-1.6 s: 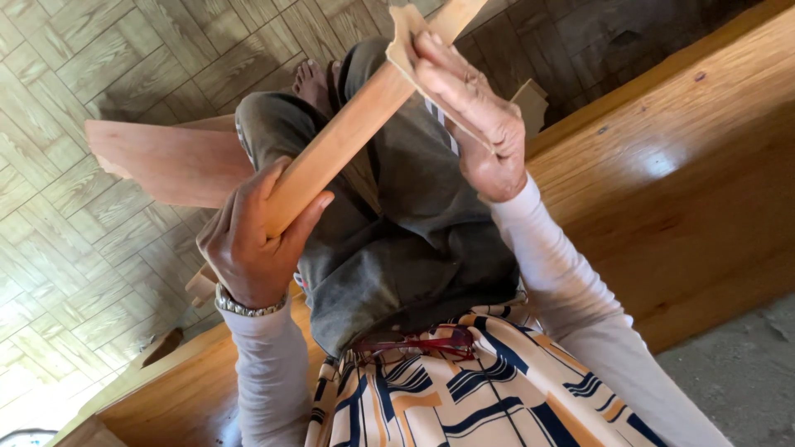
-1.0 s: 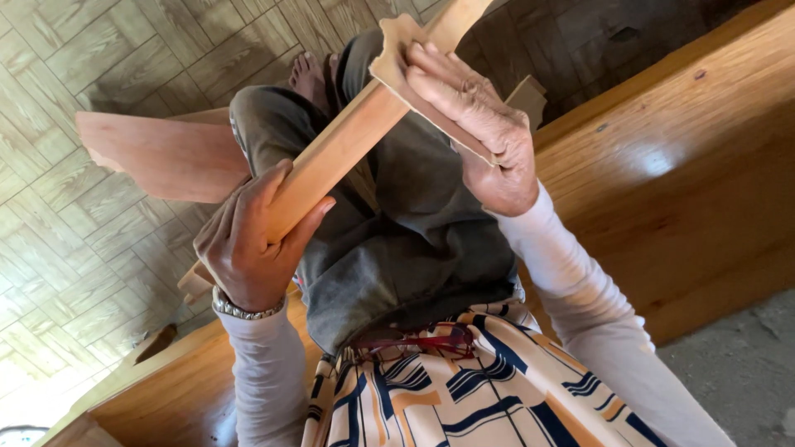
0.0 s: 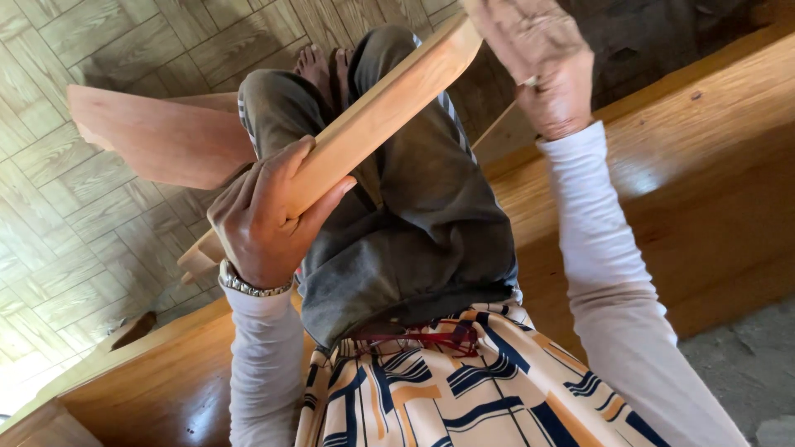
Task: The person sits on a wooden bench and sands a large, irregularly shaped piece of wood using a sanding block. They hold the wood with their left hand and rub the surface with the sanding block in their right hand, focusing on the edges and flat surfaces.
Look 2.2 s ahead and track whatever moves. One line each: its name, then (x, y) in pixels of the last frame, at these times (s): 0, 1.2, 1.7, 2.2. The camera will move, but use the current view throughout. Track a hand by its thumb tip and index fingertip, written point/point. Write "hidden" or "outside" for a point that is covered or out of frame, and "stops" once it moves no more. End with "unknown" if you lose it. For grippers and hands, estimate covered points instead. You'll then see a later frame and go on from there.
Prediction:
large shaped light wooden board: (366, 124) (352, 133) (322, 139) (271, 174)
brown sandpaper piece: (497, 37) (491, 43) (394, 97) (280, 178)
left hand: (352, 177)/(305, 152) (345, 172)/(299, 151) (322, 174)/(269, 152) (277, 207)/(231, 202)
right hand: (526, 51)/(486, 13) (481, 56)/(462, 5) (399, 102)/(385, 63) (307, 180)/(262, 153)

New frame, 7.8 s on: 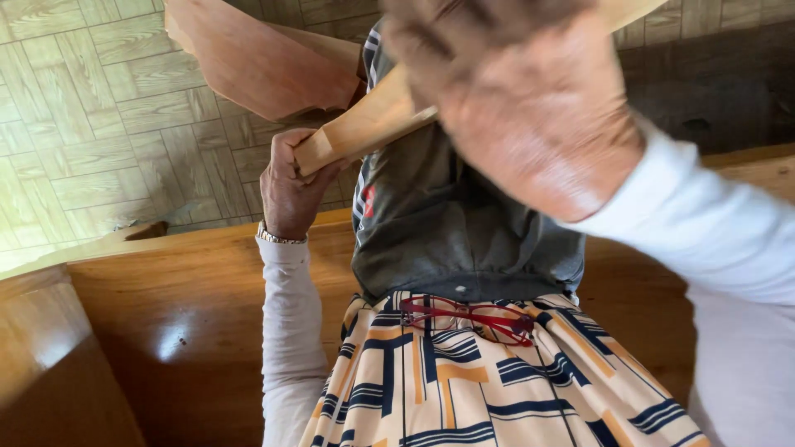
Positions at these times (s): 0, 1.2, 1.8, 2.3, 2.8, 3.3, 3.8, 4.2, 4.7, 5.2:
large shaped light wooden board: (391, 106) (405, 104) (435, 78) (552, 20) (503, 21) (462, 26) (482, 40) (507, 28) (515, 27) (520, 7)
brown sandpaper piece: (435, 37) (461, 11) (509, 6) (477, 1) outside outside outside (495, 56) (670, 29) (479, 43)
left hand: (348, 161)/(311, 135) (346, 165)/(310, 141) (429, 116)/(380, 78) (433, 95)/(384, 58) (407, 12)/(365, 17) outside/(340, 28) (378, 1)/(345, 42) outside/(378, 24) (416, 51)/(376, 22) (333, 64)/(306, 56)
right hand: (432, 32)/(394, 6) (445, 50)/(419, 6) (486, 73)/(473, 23) (451, 74)/(440, 25) unknown

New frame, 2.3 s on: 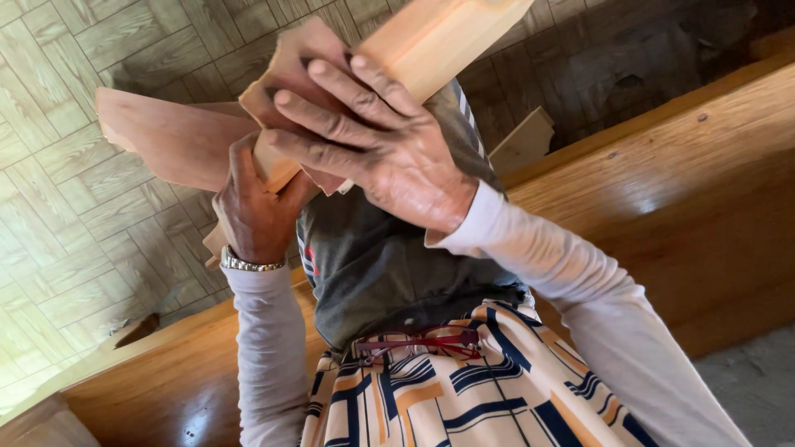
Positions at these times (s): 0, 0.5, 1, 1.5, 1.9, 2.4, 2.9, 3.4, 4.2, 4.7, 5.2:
large shaped light wooden board: (404, 68) (366, 77) (346, 81) (374, 83) (395, 65) (389, 71) (394, 48) (376, 74) (374, 74) (371, 84) (365, 71)
brown sandpaper piece: (304, 93) (364, 59) (403, 36) (475, 20) (379, 103) (541, 26) (365, 91) (489, 35) (449, 51) (520, 31) (293, 123)
left hand: (320, 162)/(263, 145) (270, 100)/(237, 112) (228, 85)/(235, 114) (262, 80)/(248, 121) (308, 62)/(277, 93) (305, 119)/(261, 103) (235, 150)/(212, 147) (226, 135)/(226, 141) (229, 133)/(225, 138) (228, 140)/(226, 143) (176, 140)/(224, 126)

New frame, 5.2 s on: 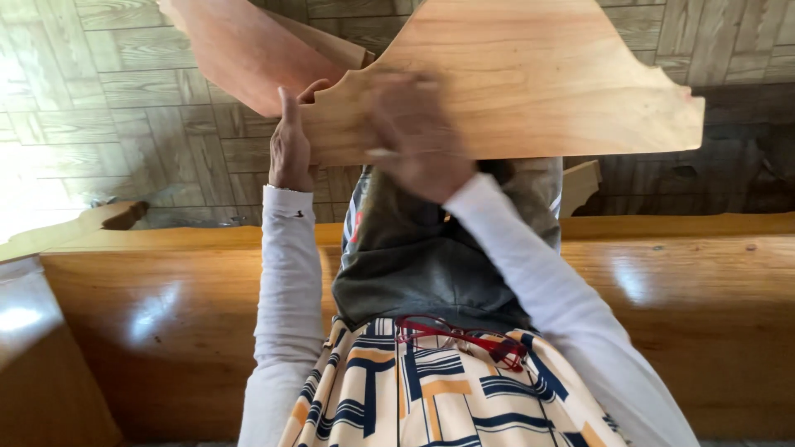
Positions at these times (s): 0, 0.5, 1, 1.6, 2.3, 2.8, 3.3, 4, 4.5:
large shaped light wooden board: (497, 87) (500, 85) (509, 86) (477, 84) (498, 85) (533, 80) (513, 85) (530, 79) (500, 88)
brown sandpaper piece: (400, 106) (564, 113) (382, 115) (520, 98) (595, 87) (427, 78) (649, 104) (419, 40) (561, 37)
left hand: (284, 79)/(327, 77) (309, 102)/(325, 92) (264, 99)/(317, 76) (304, 99)/(315, 94) (333, 105)/(315, 81) (361, 101)/(353, 74) (376, 94)/(349, 84) (362, 94)/(344, 78) (374, 95)/(355, 74)
right hand: (375, 160)/(381, 100) (521, 145)/(535, 108) (353, 152)/(356, 104) (468, 135)/(484, 83) (564, 100)/(574, 69) (400, 117)/(398, 84) (647, 106)/(659, 88) (378, 73)/(383, 26) (513, 36)/outside

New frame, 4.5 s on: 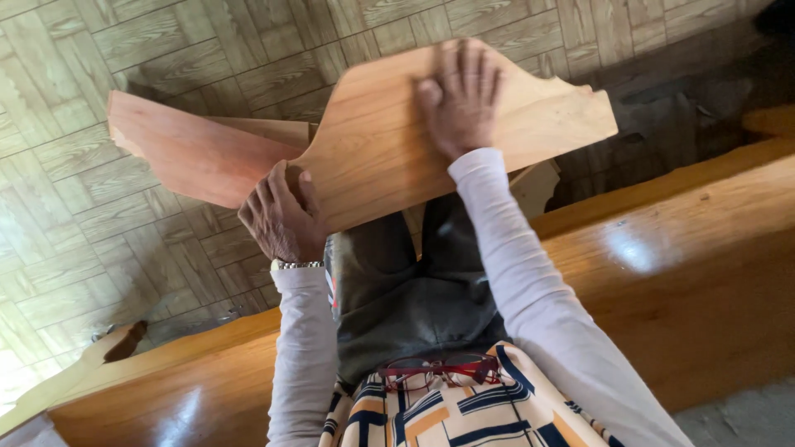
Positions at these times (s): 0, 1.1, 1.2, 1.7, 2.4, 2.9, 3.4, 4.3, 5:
large shaped light wooden board: (416, 137) (433, 130) (434, 123) (423, 137) (451, 131) (440, 147) (440, 137) (463, 124) (452, 140)
brown sandpaper piece: (460, 75) (467, 162) (406, 164) (436, 115) (331, 166) (588, 129) (301, 191) (375, 163) (536, 122)
left hand: (306, 176)/(286, 163) (302, 177)/(283, 163) (297, 185)/(281, 162) (306, 184)/(284, 168) (296, 184)/(259, 158) (318, 179)/(285, 160) (229, 206)/(224, 169) (316, 178)/(293, 159) (318, 180)/(290, 156)
right hand: (419, 85)/(442, 45) (426, 183)/(437, 142) (374, 200)/(371, 156) (402, 131)/(410, 98) (305, 207)/(296, 166) (566, 123)/(590, 94) (290, 219)/(273, 188) (361, 189)/(350, 155) (511, 132)/(517, 113)

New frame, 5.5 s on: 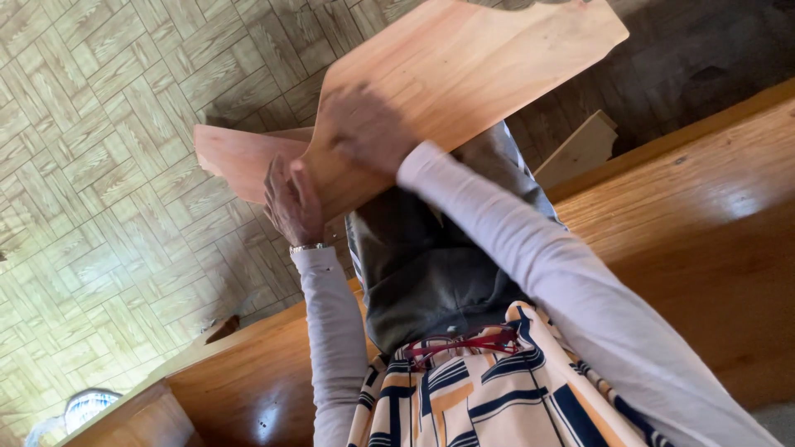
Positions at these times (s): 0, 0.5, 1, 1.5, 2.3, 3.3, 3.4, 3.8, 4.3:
large shaped light wooden board: (447, 87) (435, 94) (430, 94) (420, 98) (430, 91) (411, 95) (418, 95) (407, 100) (403, 100)
brown sandpaper piece: (354, 114) (535, 58) (522, 58) (471, 66) (607, 35) (471, 67) (559, 34) (446, 45) (416, 29)
left hand: (299, 167)/(281, 156) (349, 98)/(322, 90) (348, 65)/(331, 75) (329, 53)/(336, 71) (297, 166)/(284, 157) (354, 141)/(320, 124) (370, 134)/(328, 111) (368, 134)/(338, 109) (344, 139)/(327, 119)
right hand: (344, 135)/(342, 123) (501, 71)/(516, 27) (485, 87)/(496, 44) (443, 84)/(445, 49) (572, 37)/(603, 0) (455, 95)/(444, 80) (529, 51)/(531, 30) (425, 67)/(424, 25) (390, 53)/(386, 15)

